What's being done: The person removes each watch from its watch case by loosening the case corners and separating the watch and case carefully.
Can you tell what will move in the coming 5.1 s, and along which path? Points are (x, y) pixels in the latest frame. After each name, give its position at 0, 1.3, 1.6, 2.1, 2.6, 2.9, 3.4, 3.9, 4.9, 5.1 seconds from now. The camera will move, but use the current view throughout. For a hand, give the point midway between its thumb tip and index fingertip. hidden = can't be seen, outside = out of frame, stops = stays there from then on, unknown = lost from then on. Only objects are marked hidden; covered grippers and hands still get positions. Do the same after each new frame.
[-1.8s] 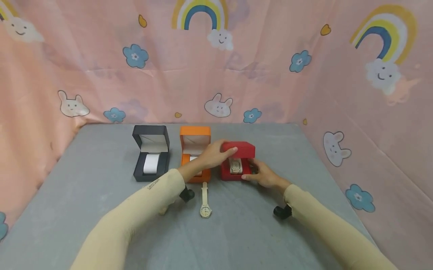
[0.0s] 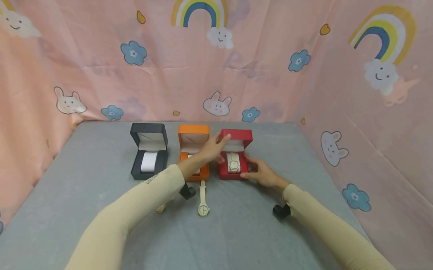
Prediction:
left hand: (233, 133) (227, 136) (227, 143) (231, 157) (236, 162) stops

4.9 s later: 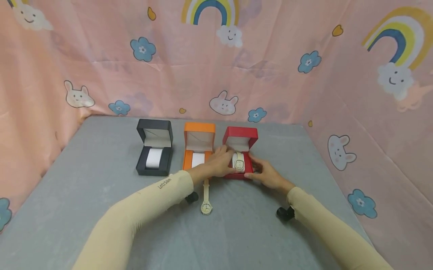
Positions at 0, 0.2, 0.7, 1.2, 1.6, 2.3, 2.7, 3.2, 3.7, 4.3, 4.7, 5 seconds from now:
right hand: (252, 163) (252, 163) (252, 163) (252, 164) (252, 164) (252, 164) (253, 164) (256, 160) (247, 162) (239, 168) stops

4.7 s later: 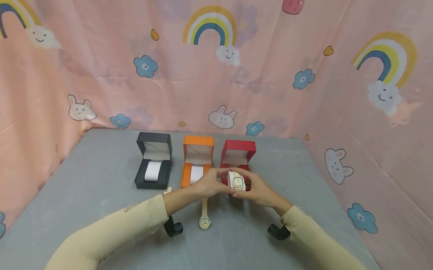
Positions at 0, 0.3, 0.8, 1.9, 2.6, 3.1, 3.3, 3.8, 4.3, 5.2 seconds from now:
cream square-faced watch: (237, 181) (237, 182) (237, 181) (240, 180) (242, 180) (244, 178) (245, 178) (244, 178) (246, 183) (257, 191)
right hand: (236, 181) (235, 181) (235, 180) (238, 179) (239, 177) (241, 176) (243, 175) (244, 174) (247, 176) (259, 184)

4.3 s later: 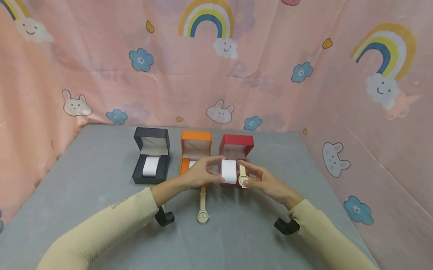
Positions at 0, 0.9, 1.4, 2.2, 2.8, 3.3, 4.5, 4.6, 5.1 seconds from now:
cream square-faced watch: (244, 178) (255, 185) (262, 191) (264, 203) (262, 209) stops
white watch cushion: (229, 172) (233, 175) (237, 180) (238, 186) (237, 186) (237, 182) (238, 176) stops
left hand: (231, 168) (235, 172) (239, 177) (240, 183) (239, 183) (239, 178) (240, 173) stops
right hand: (245, 170) (257, 178) (263, 184) (266, 197) (264, 203) (264, 204) (266, 198) (266, 198) (268, 191)

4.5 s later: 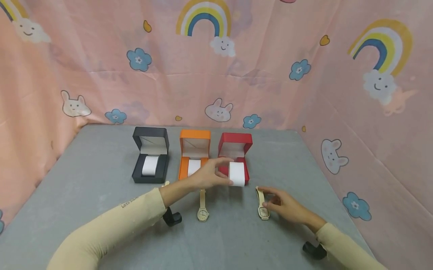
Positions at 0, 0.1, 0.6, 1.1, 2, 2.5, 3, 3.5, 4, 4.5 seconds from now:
right hand: (265, 196) (265, 195) (267, 189) (265, 186) (261, 182) (262, 181) (262, 180) (261, 179) stops

